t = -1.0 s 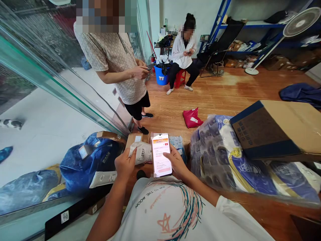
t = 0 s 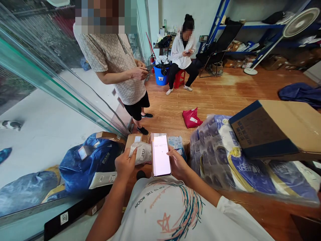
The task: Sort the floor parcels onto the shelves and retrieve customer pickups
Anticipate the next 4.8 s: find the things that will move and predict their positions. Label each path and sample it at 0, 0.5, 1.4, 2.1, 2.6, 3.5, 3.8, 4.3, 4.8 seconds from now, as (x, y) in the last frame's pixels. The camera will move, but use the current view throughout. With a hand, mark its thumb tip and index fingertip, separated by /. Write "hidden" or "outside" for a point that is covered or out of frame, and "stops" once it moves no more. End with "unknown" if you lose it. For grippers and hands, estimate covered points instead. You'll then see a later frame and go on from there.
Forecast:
smartphone: (161, 155) (163, 156) (162, 153) (156, 147) (155, 148) (157, 149) (156, 149) (157, 150) (157, 152)
small white plastic mailer: (142, 153) (142, 153) (143, 152) (145, 145) (143, 147) (145, 147) (144, 148) (145, 150) (144, 152)
left hand: (136, 151)/(132, 157) (135, 151)/(131, 157) (136, 150)/(132, 157) (148, 145)/(146, 136) (146, 147)/(146, 137) (147, 148)/(147, 140) (147, 148)/(146, 139) (148, 149)/(148, 141) (147, 151)/(146, 142)
right hand: (167, 154)/(163, 148) (166, 146)/(164, 147) (164, 147)/(162, 144) (153, 162)/(159, 142) (153, 153)/(157, 143) (156, 161)/(158, 143) (158, 158)/(158, 142) (154, 155)/(158, 142) (156, 163)/(157, 145)

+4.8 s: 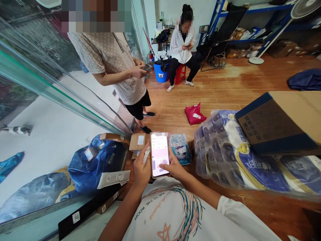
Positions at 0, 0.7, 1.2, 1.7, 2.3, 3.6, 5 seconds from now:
small white plastic mailer: (146, 155) (146, 155) (145, 157) (146, 158) (145, 159) (152, 158) (156, 157)
left hand: (150, 154)/(148, 144) (149, 155)/(147, 145) (148, 156)/(146, 146) (149, 158)/(148, 148) (148, 159)/(146, 148) (153, 158)/(154, 148) (155, 160)/(158, 150)
right hand: (159, 166)/(160, 147) (164, 163)/(161, 147) (161, 169)/(160, 149) (156, 164)/(159, 150) (165, 163)/(160, 149) (165, 145)/(162, 146) (162, 141)/(159, 147)

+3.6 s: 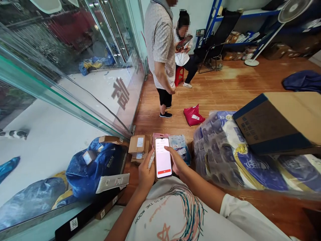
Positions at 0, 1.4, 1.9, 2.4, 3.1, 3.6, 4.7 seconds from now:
smartphone: (163, 157) (164, 159) (159, 151) (140, 143) (160, 134) (192, 132) (197, 70)
small white plastic mailer: (151, 160) (156, 159) (148, 155) (130, 145) (150, 133) (179, 127) (189, 72)
left hand: (153, 160)/(154, 150) (155, 163)/(158, 152) (150, 156)/(150, 146) (132, 145)/(135, 137) (152, 134)/(154, 126) (182, 128)/(184, 121) (190, 71)/(192, 71)
right hand: (165, 147)/(162, 148) (161, 143)/(159, 149) (163, 142)/(159, 142) (146, 137)/(144, 135) (166, 132)/(165, 127) (197, 131)/(196, 125) (200, 70)/(202, 70)

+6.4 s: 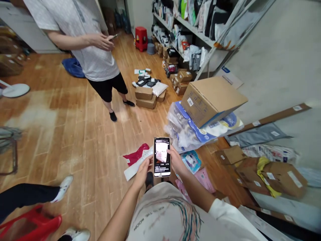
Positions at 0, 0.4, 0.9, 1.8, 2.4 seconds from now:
smartphone: (162, 157) (165, 169) (166, 178) (167, 170) (153, 157)
small white plastic mailer: (137, 165) (149, 181) (150, 195) (153, 185) (144, 173)
left hand: (149, 159)/(154, 154) (152, 158)/(158, 155) (155, 164)/(159, 166) (156, 153)/(158, 162) (141, 153)/(145, 148)
right hand: (167, 151)/(164, 145) (170, 160)/(165, 155) (172, 167)/(166, 162) (174, 155)/(165, 155) (156, 143)/(148, 146)

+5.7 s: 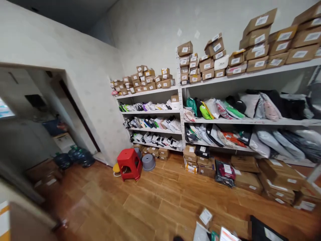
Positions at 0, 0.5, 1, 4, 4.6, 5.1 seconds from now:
smartphone: hidden (178, 139) (171, 125) (176, 121) stops

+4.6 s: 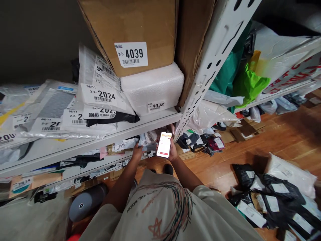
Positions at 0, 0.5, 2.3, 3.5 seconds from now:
left hand: (144, 144)/(143, 141) (144, 144)/(143, 141) (146, 143)/(145, 140) (132, 152)/(131, 151)

